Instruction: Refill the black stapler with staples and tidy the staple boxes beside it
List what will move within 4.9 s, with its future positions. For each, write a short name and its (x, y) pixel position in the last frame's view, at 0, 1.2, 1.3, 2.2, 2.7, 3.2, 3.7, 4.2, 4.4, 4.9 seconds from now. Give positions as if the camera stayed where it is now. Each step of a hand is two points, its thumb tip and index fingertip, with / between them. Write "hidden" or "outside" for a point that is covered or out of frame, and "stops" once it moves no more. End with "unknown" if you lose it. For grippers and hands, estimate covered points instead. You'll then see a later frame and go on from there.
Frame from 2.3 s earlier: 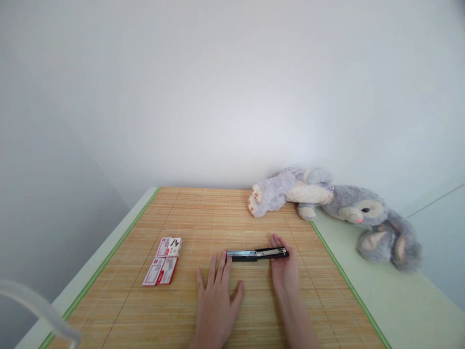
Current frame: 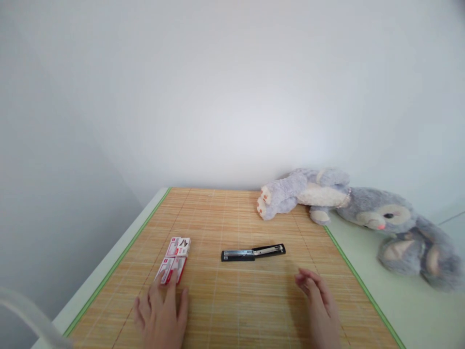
black stapler: (252, 254) (252, 254) (252, 254) (252, 254) (252, 254) (252, 254) (252, 254) (251, 263) stops
red and white staple box with staples picture: (177, 269) (245, 286) (243, 286) (228, 286) (242, 286) (249, 286) (245, 287) stops
left hand: (183, 291)/(180, 272) (238, 298)/(238, 281) (236, 298)/(237, 280) (230, 297)/(233, 280) (230, 297)/(232, 281) (232, 298)/(232, 282) (236, 286)/(234, 272) (233, 272)/(234, 260) stops

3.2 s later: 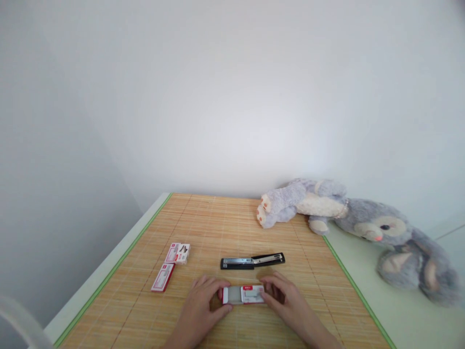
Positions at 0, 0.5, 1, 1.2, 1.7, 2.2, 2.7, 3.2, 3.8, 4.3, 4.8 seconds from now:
black stapler: (252, 262) (252, 262) (250, 271) (250, 271) (249, 272) (250, 273) (256, 271) (239, 269) (248, 270) (267, 281) (257, 283)
left hand: (230, 306)/(231, 289) (235, 294)/(233, 279) (232, 279)/(233, 267) (233, 280)/(234, 268) (233, 281)/(234, 267) (233, 281)/(233, 267) (233, 280)/(233, 267) (232, 281)/(233, 267) (221, 276)/(230, 266) (240, 316)/(251, 280) (243, 310)/(244, 265)
right hand: (264, 294)/(259, 287) (249, 304)/(243, 291) (244, 274)/(240, 273) (243, 271)/(239, 271) (242, 273)/(238, 269) (245, 278)/(241, 273) (279, 271)/(277, 266) (242, 272)/(247, 267) (243, 272)/(249, 268) (264, 271)/(269, 280) (257, 272)/(259, 280)

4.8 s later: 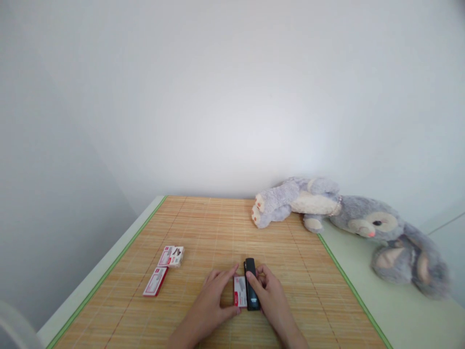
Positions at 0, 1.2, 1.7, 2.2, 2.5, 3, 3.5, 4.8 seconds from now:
red and white staple box with label: (155, 281) (156, 281) (214, 288) (237, 288) (239, 292) (237, 292) (237, 292) hidden
red and white staple box with label: (166, 256) (166, 256) (166, 256) (166, 256) (166, 256) (166, 256) (166, 267) (239, 290)
left hand: (236, 312)/(237, 266) (160, 286)/(149, 278) (216, 294)/(212, 272) (240, 314)/(232, 271) (242, 315)/(245, 273) (166, 262)/(165, 239) (168, 278)/(162, 258) (244, 317)/(239, 278)
right hand: (250, 273)/(253, 281) (261, 272)/(257, 270) (259, 272)/(256, 269) (257, 273)/(254, 269) (257, 273)/(254, 267) (256, 275)/(256, 266) (257, 276)/(257, 266) (253, 279)/(249, 273)

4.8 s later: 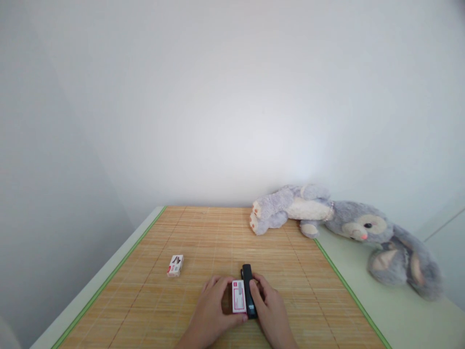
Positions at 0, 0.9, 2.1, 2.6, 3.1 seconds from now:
black stapler: (248, 290) (248, 290) (248, 292) (293, 280) (307, 278)
red and white staple box with label: (239, 296) (239, 297) (237, 298) (285, 286) (300, 286)
white staple box with black stapler picture: (175, 265) (229, 272) (236, 275) (278, 263) (291, 263)
left hand: (244, 322)/(238, 283) (228, 263)/(229, 264) (235, 291)/(229, 274) (282, 276)/(273, 262) (285, 281)/(280, 258)
right hand: (252, 282)/(249, 278) (242, 319)/(258, 278) (244, 325)/(249, 282) (293, 306)/(289, 270) (310, 306)/(311, 270)

